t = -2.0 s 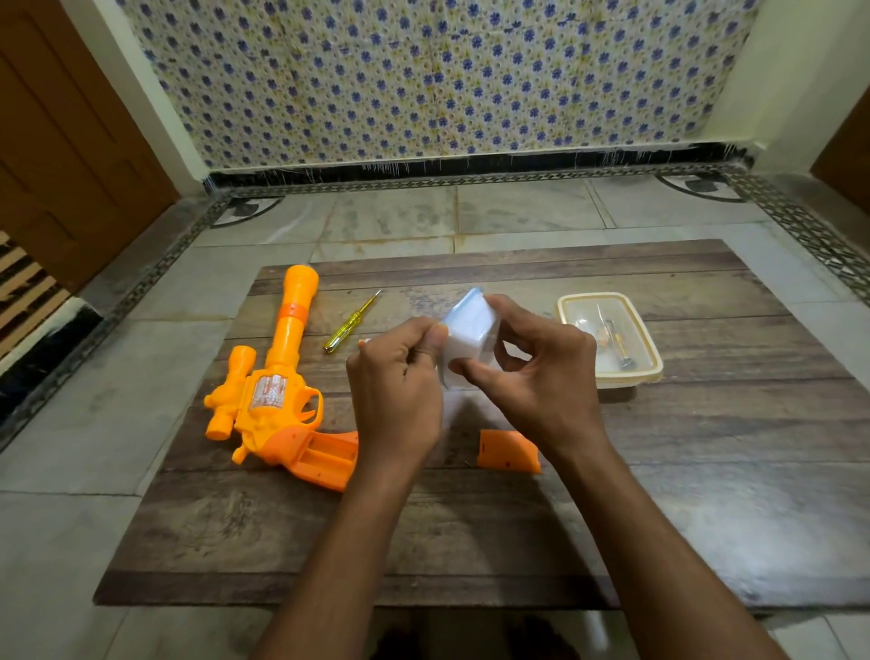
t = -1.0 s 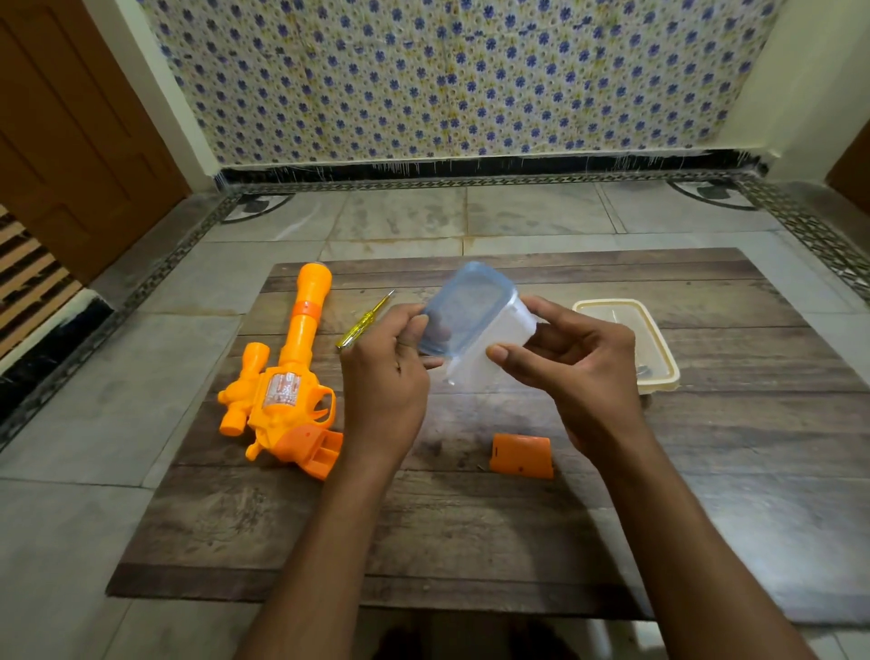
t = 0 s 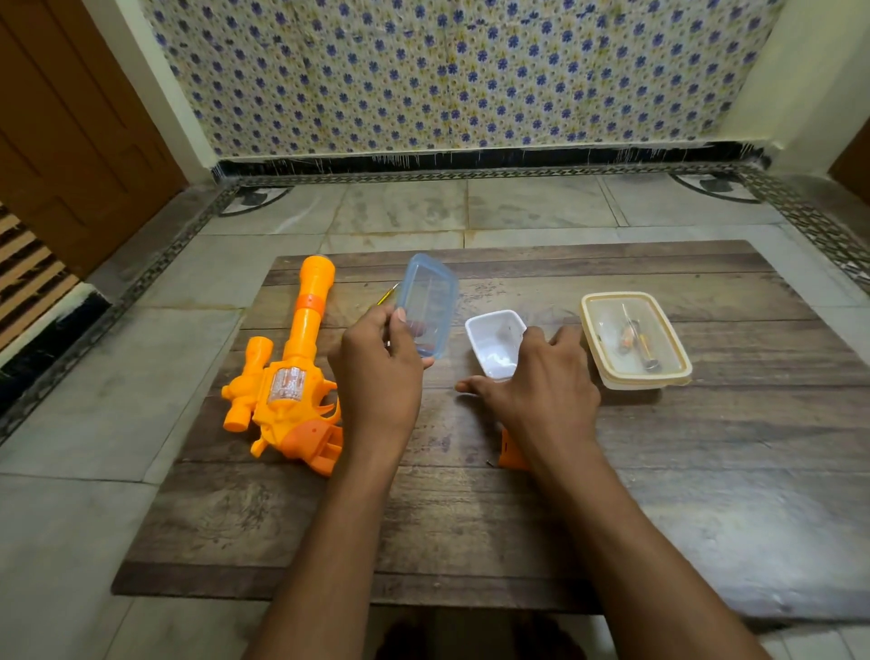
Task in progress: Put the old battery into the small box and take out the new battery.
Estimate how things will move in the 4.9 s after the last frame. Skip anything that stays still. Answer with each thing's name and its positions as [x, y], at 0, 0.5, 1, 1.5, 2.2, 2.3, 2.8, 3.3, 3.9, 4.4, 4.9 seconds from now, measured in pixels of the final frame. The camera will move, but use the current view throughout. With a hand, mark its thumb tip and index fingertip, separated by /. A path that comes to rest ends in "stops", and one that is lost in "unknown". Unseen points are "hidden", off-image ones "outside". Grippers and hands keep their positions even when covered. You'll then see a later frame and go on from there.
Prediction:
small white plastic box: [496, 343] [505, 342] [509, 344] [510, 341] [508, 343] [508, 343] [512, 343] [514, 343] [514, 344] [518, 356] [515, 353]
small blue lid: [427, 305] [435, 311] [454, 282] [483, 286] [513, 291] stops
bunch of three old batteries: hidden hidden hidden hidden [404, 348] [405, 350] [427, 348] [450, 346] [448, 345] [516, 339] [511, 337]
left hand: [389, 309]/[407, 314] [394, 310]/[412, 317] [412, 287]/[425, 307] [451, 263]/[448, 269] [389, 360]/[402, 331] [398, 354]/[401, 333] [435, 345]/[429, 333] [444, 344]/[443, 330] [437, 343]/[445, 336] [500, 334]/[510, 320] [496, 329]/[506, 313]
right hand: [455, 381]/[524, 343] [455, 380]/[525, 348] [483, 359]/[533, 344] [499, 349]/[535, 334] [515, 346]/[535, 345] [516, 347]/[536, 351] [530, 345]/[541, 346] [529, 343]/[542, 339] [529, 345]/[540, 348] stops

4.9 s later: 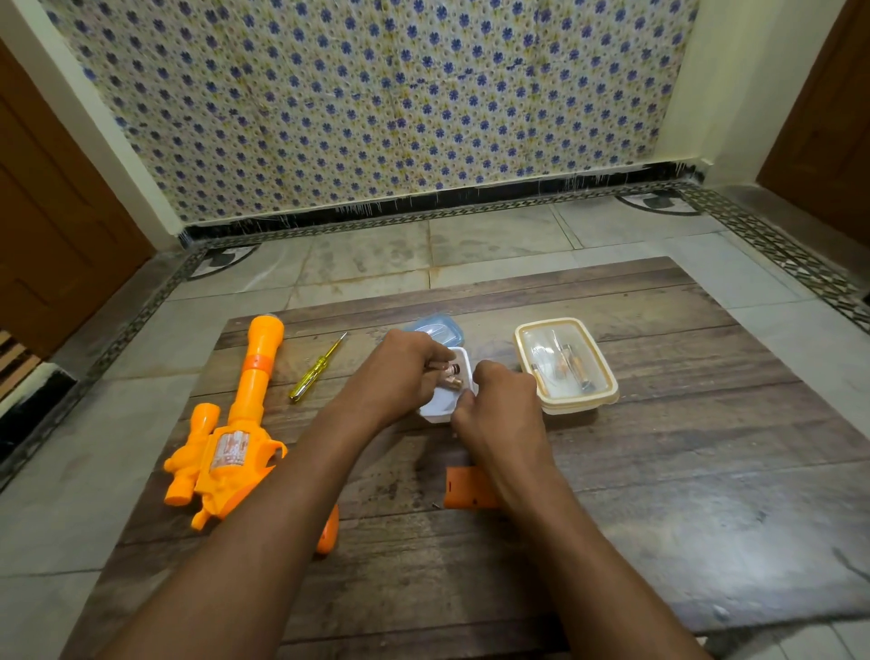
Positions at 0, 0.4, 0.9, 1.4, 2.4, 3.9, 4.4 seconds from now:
small blue lid: [438, 331] [438, 331] [438, 331] [438, 331] [438, 331] [431, 350] [438, 369]
left hand: [438, 368]/[447, 351] [423, 379]/[451, 360] [428, 389]/[455, 382] [431, 385]/[458, 375] [403, 352]/[415, 345] [404, 380]/[402, 378] [414, 390]/[413, 397]
right hand: [465, 383]/[473, 378] [469, 383]/[474, 384] [464, 380]/[471, 381] [464, 379]/[473, 375] [465, 380]/[475, 371] [464, 356]/[468, 329] [462, 366]/[469, 356]

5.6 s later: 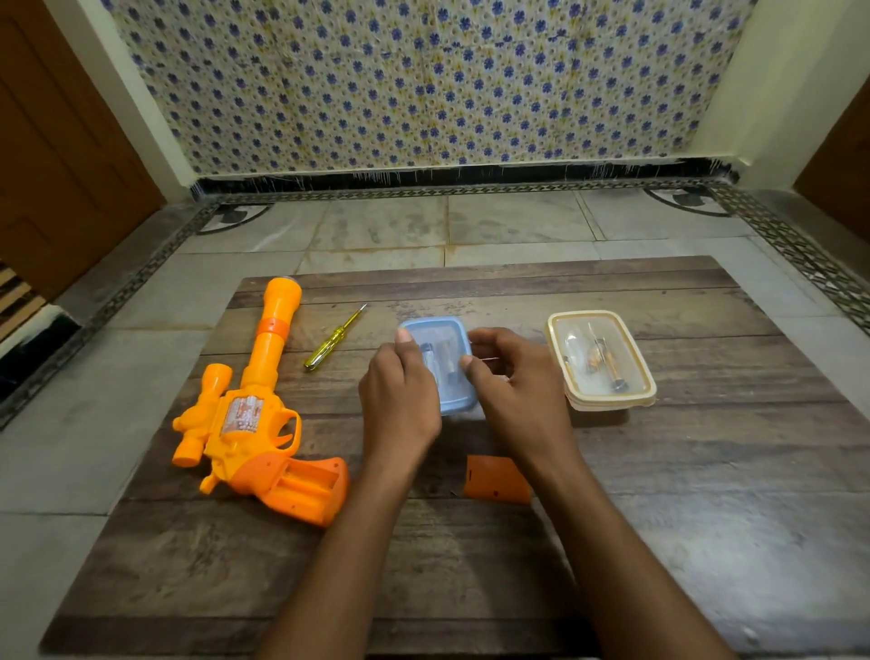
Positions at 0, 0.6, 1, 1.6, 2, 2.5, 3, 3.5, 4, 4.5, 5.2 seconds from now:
small white plastic box: [440, 376] [455, 401] [453, 392] [487, 357] [491, 360] [508, 372] stops
small blue lid: [439, 362] [454, 388] [449, 377] [495, 339] [500, 346] [524, 342] stops
large white plastic box: [600, 369] [600, 369] [600, 369] [600, 369] [600, 369] [600, 369] [606, 370] [546, 351] [450, 354] [449, 354] [442, 362]
translucent cream lid: [600, 357] [600, 357] [600, 357] [600, 357] [600, 357] [600, 357] [607, 353] [548, 325] [452, 336] [454, 335] [442, 330]
left hand: [396, 325]/[417, 348] [416, 326]/[424, 355] [404, 319]/[433, 366] [478, 370]/[467, 337] [473, 383]/[467, 336] [483, 369]/[474, 335] [568, 403]/[602, 354] [499, 333]/[522, 322] [403, 325]/[461, 307] [405, 320]/[455, 320] [399, 315]/[451, 319]
right hand: [468, 354]/[466, 334] [475, 328]/[466, 370] [457, 352]/[453, 351] [490, 341]/[513, 318] [508, 357]/[507, 350] [555, 348]/[550, 334] [645, 363]/[643, 342] [617, 340]/[613, 312] [505, 351]/[501, 328] [482, 372]/[466, 355] [471, 372]/[467, 343]

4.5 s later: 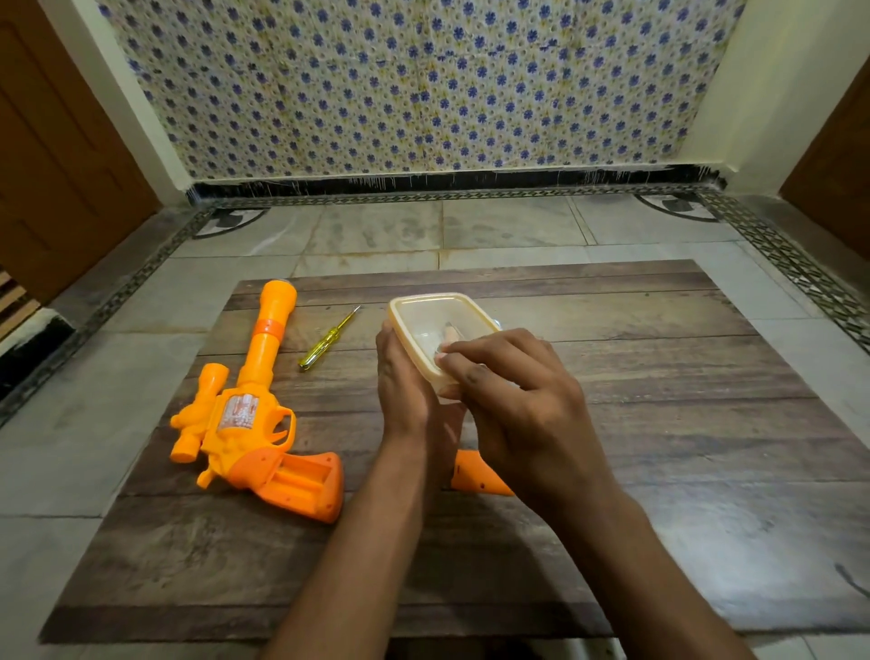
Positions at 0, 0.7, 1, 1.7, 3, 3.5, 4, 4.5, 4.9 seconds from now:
large white plastic box: [438, 352] [431, 360] [426, 358] [441, 369] [458, 367] [536, 359] [544, 343] [538, 344] [575, 398]
translucent cream lid: [442, 333] [430, 329] [425, 330] [470, 306] [577, 332] stops
new AA battery: hidden hidden hidden [467, 387] [467, 387] [541, 398] [603, 406] [639, 409] [644, 407]
new AA battery: hidden hidden hidden [443, 380] [443, 380] [535, 402] [613, 420] hidden hidden
left hand: [396, 320]/[444, 320] [389, 315]/[440, 319] [393, 318]/[446, 321] [411, 324]/[450, 334] [428, 324]/[481, 335] [545, 294]/[547, 301] [572, 279]/[559, 286] [505, 288]/[535, 301] [577, 357]/[595, 371]
right hand: [465, 367]/[452, 352] [457, 368]/[453, 340] [478, 366]/[470, 342] [540, 315]/[540, 301] [563, 346]/[584, 348] [582, 339]/[536, 344] [584, 357]/[566, 344] [609, 367]/[612, 354] [605, 364]/[613, 375]

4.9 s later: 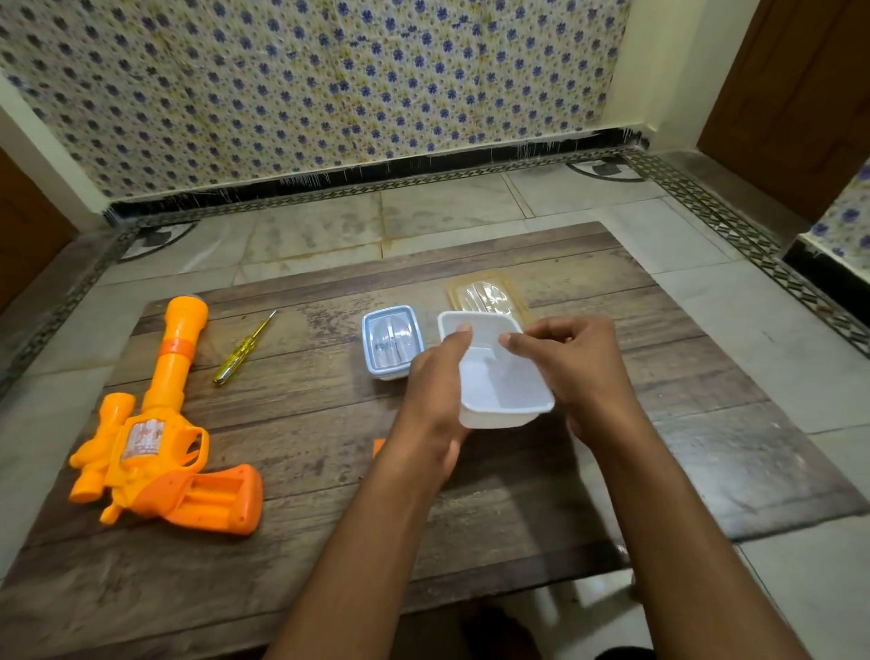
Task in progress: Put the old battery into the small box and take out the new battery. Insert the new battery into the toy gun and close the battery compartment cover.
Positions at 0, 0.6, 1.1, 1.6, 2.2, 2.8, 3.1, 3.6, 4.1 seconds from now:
large white plastic box: [495, 370] [529, 371] [550, 366] stops
orange toy gun: [148, 441] [148, 441] [148, 441] [148, 441] [148, 441] [148, 441] [148, 441] [147, 440] [165, 424]
new AA battery: [517, 370] [519, 366] [522, 362] [468, 357] [336, 405] [343, 408] [339, 404] hidden hidden
left hand: [470, 331]/[490, 342] [502, 381]/[501, 399] [448, 357]/[460, 371] [375, 362]/[385, 378] [218, 415]/[226, 425] [234, 405]/[244, 413] [216, 406]/[227, 409] [183, 450]/[80, 484] [194, 431]/[157, 439]
right hand: [502, 334]/[512, 343] [562, 303]/[569, 317] [520, 345]/[496, 318] [452, 340]/[442, 308] [338, 400]/[311, 379] [322, 380]/[308, 399] [319, 384]/[303, 403] [262, 426]/[261, 430] [258, 425]/[238, 429]

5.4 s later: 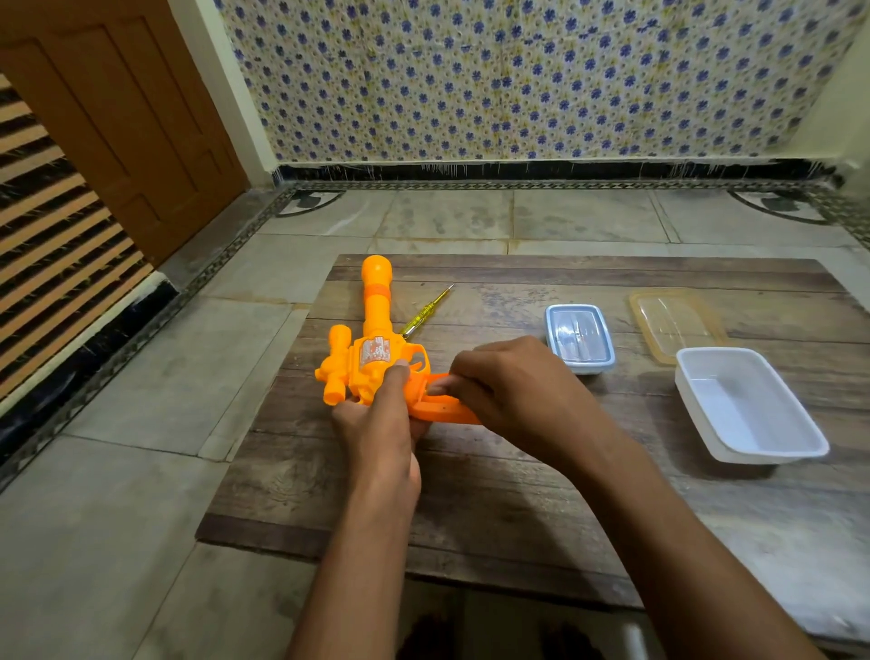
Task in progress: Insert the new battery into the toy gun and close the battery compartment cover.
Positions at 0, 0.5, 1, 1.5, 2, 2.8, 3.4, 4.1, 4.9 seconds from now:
new AA battery: hidden hidden hidden [532, 391] [521, 384] [524, 346] [488, 339] [437, 391] [447, 391]
left hand: [406, 362]/[383, 353] [401, 362]/[368, 356] [399, 359]/[369, 355] [399, 359]/[366, 355] [400, 361]/[368, 358] [397, 359]/[368, 356] [398, 359]/[363, 358] [404, 361]/[372, 351] [404, 358]/[370, 354]
right hand: [433, 374]/[464, 393] [433, 378]/[444, 389] [441, 351]/[448, 366] [530, 380]/[485, 364] [511, 369]/[499, 371] [510, 364]/[498, 334] [497, 332]/[471, 341] [431, 383]/[467, 387] [454, 370]/[478, 363]

